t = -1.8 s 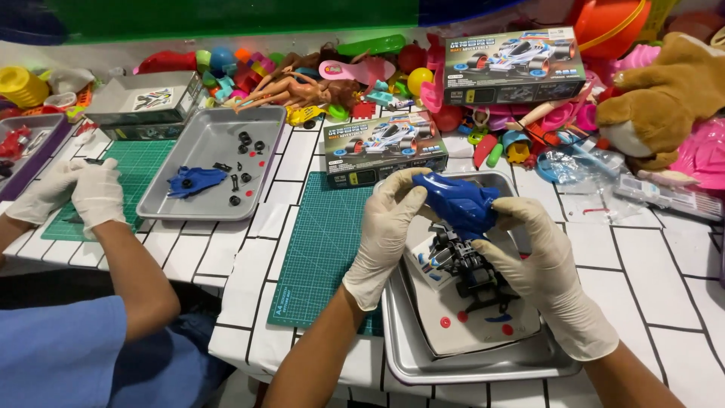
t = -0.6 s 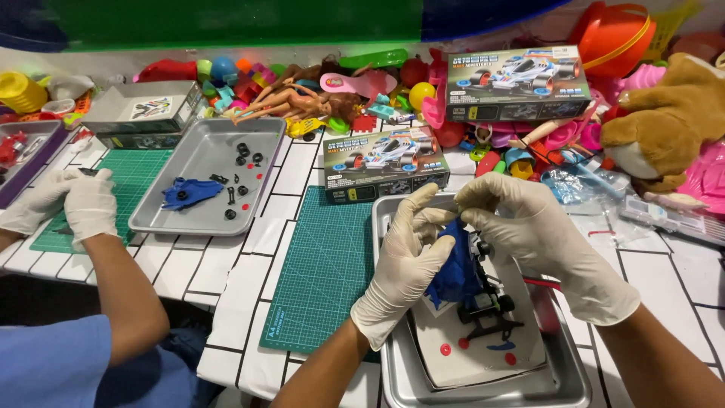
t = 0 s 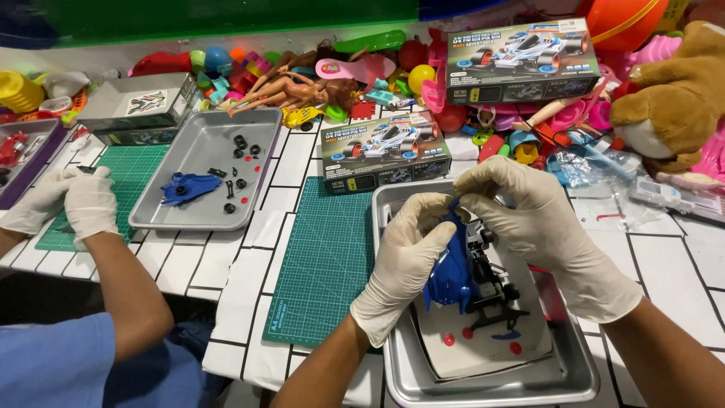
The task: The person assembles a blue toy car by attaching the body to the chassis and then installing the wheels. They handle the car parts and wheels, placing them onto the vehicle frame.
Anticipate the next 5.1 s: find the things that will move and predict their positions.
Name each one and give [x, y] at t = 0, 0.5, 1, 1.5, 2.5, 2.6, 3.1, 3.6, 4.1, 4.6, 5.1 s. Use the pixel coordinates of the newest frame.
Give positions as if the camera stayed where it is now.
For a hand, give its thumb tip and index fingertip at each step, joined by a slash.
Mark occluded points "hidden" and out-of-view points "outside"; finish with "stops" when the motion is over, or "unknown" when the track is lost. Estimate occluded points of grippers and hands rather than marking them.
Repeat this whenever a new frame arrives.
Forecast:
blue toy car body shell: [451, 263] [446, 262] [444, 264] [443, 264] [448, 233] [450, 230] [450, 232] [446, 238] [446, 240] [445, 239] [443, 233]
left hand: [451, 224]/[451, 203] [448, 221]/[446, 204] [445, 219]/[447, 205] [443, 218]/[446, 208] [463, 238]/[445, 185] [472, 242]/[466, 212] [463, 231]/[468, 218] [453, 236]/[466, 227] [455, 239]/[468, 224] [455, 238]/[468, 223] [453, 235]/[447, 196]
right hand: [464, 198]/[461, 187] [462, 210]/[454, 199] [459, 215]/[455, 205] [455, 220]/[454, 210] [468, 205]/[470, 207] [475, 200]/[469, 199] [480, 210]/[475, 188] [472, 230]/[470, 215] [470, 233]/[468, 220] [469, 227]/[466, 218] [474, 216]/[461, 199]

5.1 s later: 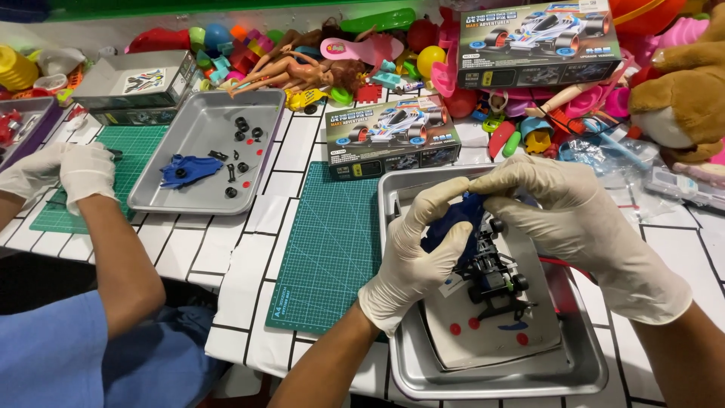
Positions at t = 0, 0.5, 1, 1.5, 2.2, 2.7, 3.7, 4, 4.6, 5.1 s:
blue toy car body shell: [455, 222] [455, 223] [453, 222] [453, 223] [451, 223] [448, 223] [467, 216] [453, 194] [441, 187] [534, 119]
left hand: [465, 225]/[461, 184] [465, 224]/[466, 191] [464, 223]/[463, 192] [464, 223]/[463, 190] [457, 217]/[457, 190] [452, 216]/[452, 193] [465, 224]/[456, 173] [449, 199]/[449, 198] [431, 187]/[430, 184] [467, 250]/[457, 215]
right hand: [488, 205]/[474, 188] [486, 206]/[482, 191] [489, 199]/[483, 190] [486, 199]/[485, 190] [477, 199]/[476, 191] [468, 210]/[468, 188] [486, 199]/[483, 173] [469, 226]/[468, 155] [456, 234]/[456, 158] [536, 183]/[564, 89]

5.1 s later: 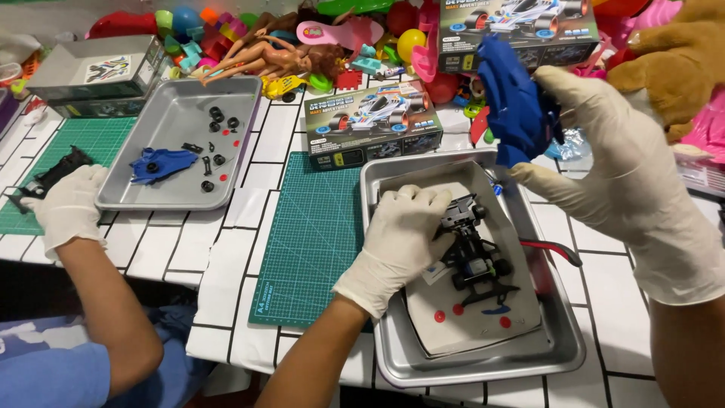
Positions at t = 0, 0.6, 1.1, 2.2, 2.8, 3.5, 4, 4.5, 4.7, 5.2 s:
blue toy car body shell: [515, 102] [504, 118] [440, 181] [426, 180] [426, 183] [422, 182] [419, 179] [415, 173] [417, 170] [413, 174]
black toy car chassis with wheels: [470, 246] [461, 221] [413, 179] [403, 172] [406, 177] [403, 179] [400, 173] [406, 172] [406, 172] [397, 171]
left hand: [452, 237]/[441, 202] [435, 220]/[446, 177] [395, 181]/[385, 158] [394, 168]/[381, 155] [404, 176]/[377, 137] [411, 174]/[376, 131] [401, 172]/[377, 134] [415, 182]/[385, 148] [421, 186]/[386, 147] [411, 176]/[370, 131]
right hand: [519, 168]/[545, 71] [518, 186]/[530, 88] [463, 227]/[450, 148] [448, 226]/[434, 154] [444, 232]/[430, 157] [447, 230]/[434, 163] [437, 224]/[431, 159] [432, 225]/[429, 150] [435, 211]/[435, 148] [430, 226]/[430, 154]

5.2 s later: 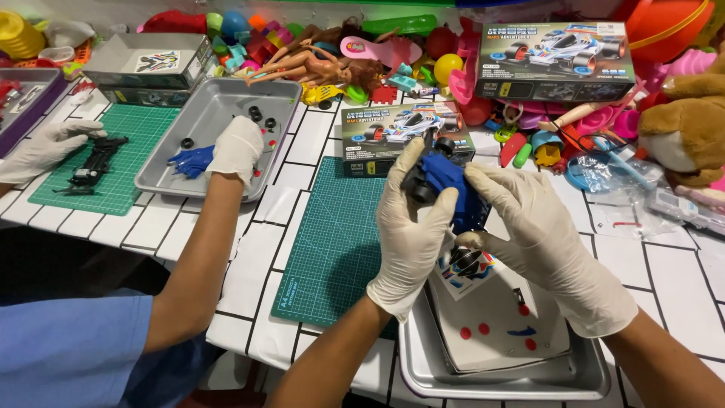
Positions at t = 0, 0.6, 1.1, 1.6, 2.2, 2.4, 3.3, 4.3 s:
blue toy car body shell: [453, 189] [445, 190] [448, 195] [447, 182] [444, 176] [442, 173] [443, 176] [426, 172]
black toy car chassis with wheels: [442, 184] [442, 195] [447, 204] [445, 188] [441, 181] [438, 176] [439, 178] [418, 176]
small black plastic clip: [518, 295] [518, 295] [518, 295] [518, 295] [518, 295] [518, 295] [498, 219] [464, 203]
left hand: [452, 190]/[417, 144] [424, 176]/[404, 146] [429, 177]/[421, 158] [441, 182]/[445, 159] [450, 188]/[443, 168] [452, 188]/[442, 172] [454, 187]/[443, 170] [444, 184]/[423, 161]
right hand: [462, 241]/[471, 172] [480, 228]/[472, 180] [475, 224]/[466, 181] [492, 200]/[468, 181] [493, 234]/[480, 162] [518, 284]/[515, 272] [499, 237]/[498, 234] [468, 195]/[470, 192]

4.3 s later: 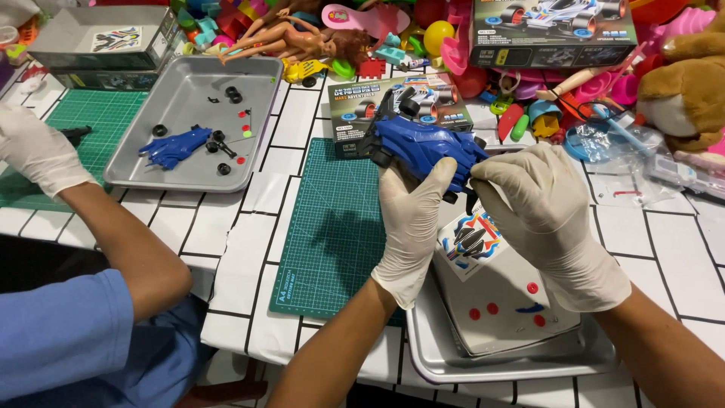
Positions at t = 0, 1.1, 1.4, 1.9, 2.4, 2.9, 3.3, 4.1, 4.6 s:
black toy car chassis with wheels: [419, 152] [420, 153] [420, 153] [420, 152] [421, 152] [424, 151] [421, 153] [415, 147] [434, 151]
left hand: [449, 159]/[424, 135] [453, 162]/[430, 141] [452, 161]/[437, 143] [451, 161]/[430, 138] [450, 160]/[434, 141] [454, 161]/[435, 136] [450, 159]/[436, 141] [442, 158]/[425, 141] [460, 164]/[440, 142]
right hand: [475, 170]/[478, 167] [475, 166]/[483, 169] [478, 167]/[485, 163] [473, 167]/[483, 161] [476, 167]/[488, 161] [476, 168]/[487, 158] [475, 172]/[494, 156] [484, 170]/[498, 156] [533, 303]/[537, 298]

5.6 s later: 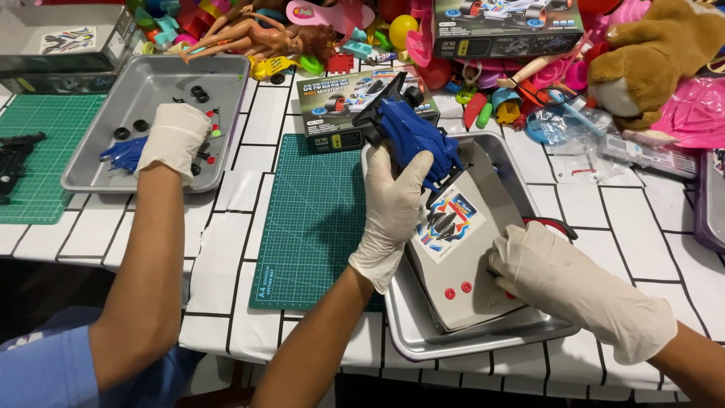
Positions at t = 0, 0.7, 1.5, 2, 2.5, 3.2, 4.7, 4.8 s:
black toy car chassis with wheels: [412, 143] [418, 142] [414, 146] [410, 149] [412, 149] [411, 150] [402, 153] [402, 151]
small blue plastic fin: hidden [497, 211] [462, 155] hidden hidden hidden hidden hidden
left hand: [426, 152]/[416, 134] [435, 152]/[432, 139] [432, 151]/[405, 121] [428, 149]/[407, 121] [429, 149]/[413, 136] [429, 149]/[417, 134] [438, 150]/[405, 141] [440, 148]/[408, 137]
right hand: [499, 279]/[508, 266] [510, 221]/[502, 214] [467, 154]/[471, 159] [464, 162]/[459, 147] [461, 158]/[466, 153] [464, 157]/[463, 156] [460, 157]/[461, 163] [458, 157]/[459, 162]

